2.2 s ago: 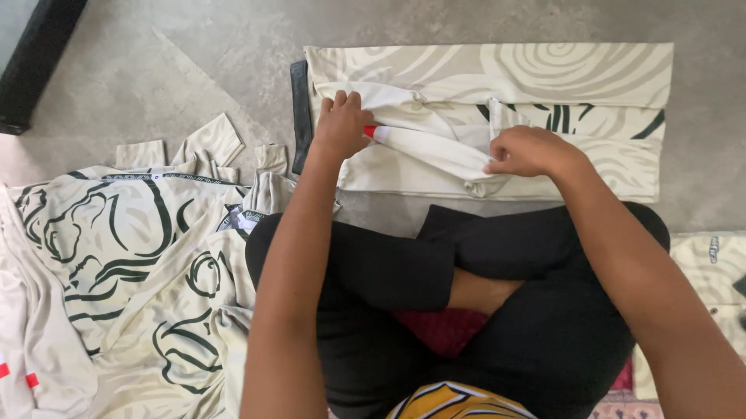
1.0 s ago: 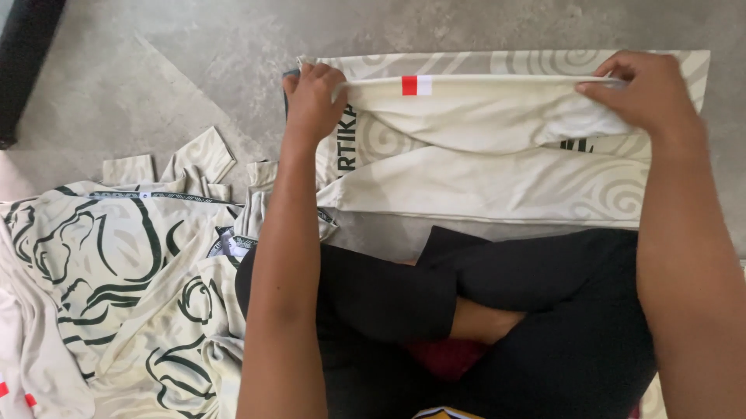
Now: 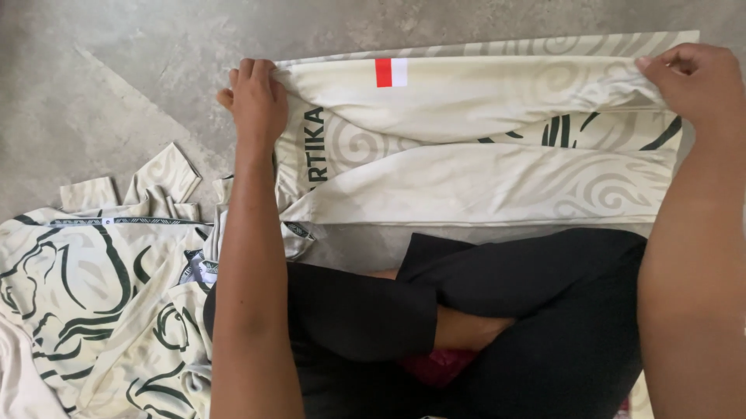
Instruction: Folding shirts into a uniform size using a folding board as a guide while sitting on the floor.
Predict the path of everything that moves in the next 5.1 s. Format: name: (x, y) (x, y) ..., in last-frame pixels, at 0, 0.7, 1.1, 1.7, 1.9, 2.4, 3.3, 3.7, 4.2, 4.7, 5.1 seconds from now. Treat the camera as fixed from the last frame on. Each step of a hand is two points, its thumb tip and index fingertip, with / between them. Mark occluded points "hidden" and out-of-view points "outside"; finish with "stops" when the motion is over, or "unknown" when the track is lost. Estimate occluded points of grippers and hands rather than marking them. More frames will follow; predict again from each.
left hand: (270, 85)/(275, 70) (269, 88)/(274, 69) (282, 90)/(281, 84) (285, 86)/(281, 71) (286, 86)/(285, 68) (290, 85)/(290, 66) (294, 83)/(288, 62) (286, 82)/(276, 61) (345, 84)/(325, 47) (385, 107)/(355, 65) (373, 105)/(343, 68)
right hand: (646, 62)/(658, 71) (663, 51)/(692, 51) (679, 51)/(668, 63) (685, 51)/(673, 50) (689, 44)/(675, 46) (690, 46)/(681, 37) (688, 46)/(684, 44) (698, 45)/(696, 38) (561, 67)/(576, 28) (457, 111)/(466, 64) (452, 113)/(463, 67)

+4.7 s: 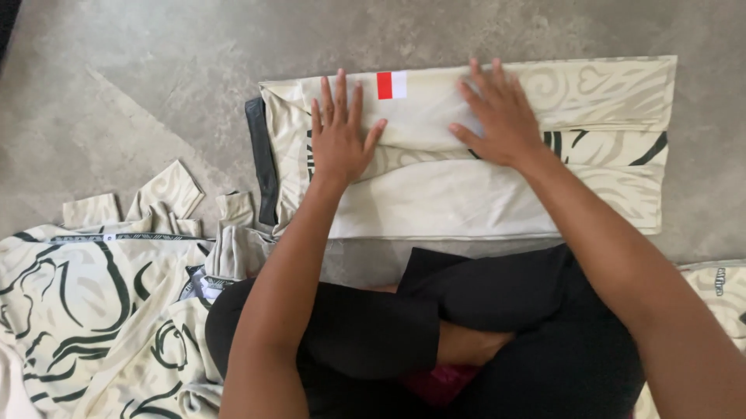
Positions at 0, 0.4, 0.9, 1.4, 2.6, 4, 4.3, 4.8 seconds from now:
left hand: (384, 122)/(356, 81) (373, 119)/(343, 84) (365, 115)/(332, 81) (367, 119)/(336, 84) (360, 114)/(332, 77) (362, 111)/(334, 74) stops
right hand: (454, 126)/(462, 82) (449, 128)/(459, 84) (417, 125)/(427, 81) (385, 128)/(389, 87) (542, 103)/(547, 66) (547, 99)/(550, 65) (612, 83)/(637, 53) (588, 90)/(621, 51)

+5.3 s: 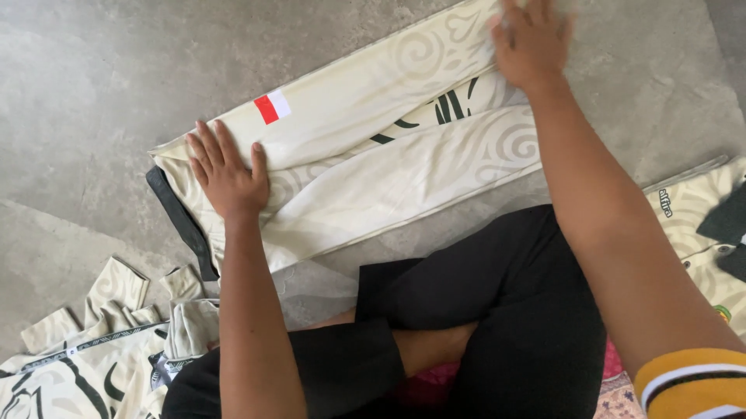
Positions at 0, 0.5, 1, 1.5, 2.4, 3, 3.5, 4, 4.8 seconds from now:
cream long-sleeved shirt with dark collar and flag patch: (364, 141) (364, 141) (364, 141) (364, 141) (373, 133) (335, 132) (339, 132) (327, 132) (319, 137)
left hand: (256, 146)/(216, 121) (256, 147)/(216, 123) (237, 143)/(211, 118) (461, 58)/(472, 44) (504, 15)/(508, 7) (382, 53)/(389, 46) (461, 108)/(446, 65) (433, 90)/(421, 49) (449, 54)/(430, 10)
right hand: (494, 26)/outside (440, 68)/(443, 30) (550, 47)/(552, 37) (555, 113)/(578, 100) (536, 124)/(538, 114) (429, 143)/(425, 147) (477, 87)/(475, 92) (457, 105)/(459, 115) (440, 110)/(451, 113)

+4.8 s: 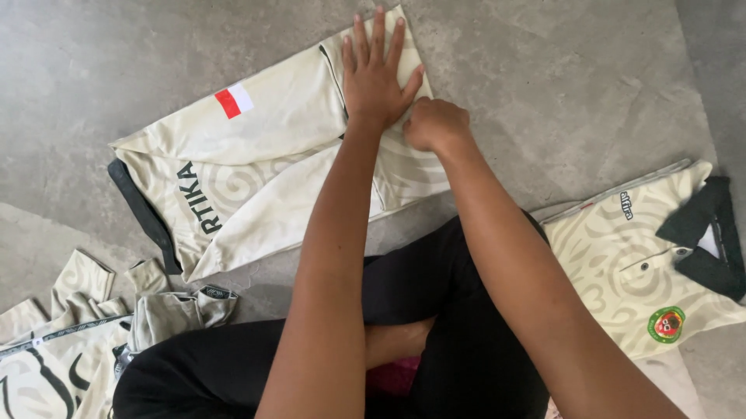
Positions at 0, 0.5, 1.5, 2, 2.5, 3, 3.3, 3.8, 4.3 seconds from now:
cream long-sleeved shirt with dark collar and flag patch: (289, 154) (295, 151) (296, 157) (298, 159) (298, 160) (285, 164) (290, 169) (279, 173) (315, 148)
left hand: (420, 68)/(399, 22) (419, 68)/(398, 21) (398, 73)/(395, 18) (458, 155)/(429, 110) (436, 192)/(433, 169) (337, 181)/(331, 157) (211, 206)/(197, 185) (152, 245)/(151, 244) (191, 226)/(184, 218)
right hand: (413, 125)/(426, 126) (425, 75)/(417, 77) (410, 76)/(412, 76) (425, 75)/(414, 74) (420, 87)/(423, 63) (430, 116)/(422, 79) (425, 117)/(411, 87) (431, 128)/(408, 80) (458, 110)/(432, 55)

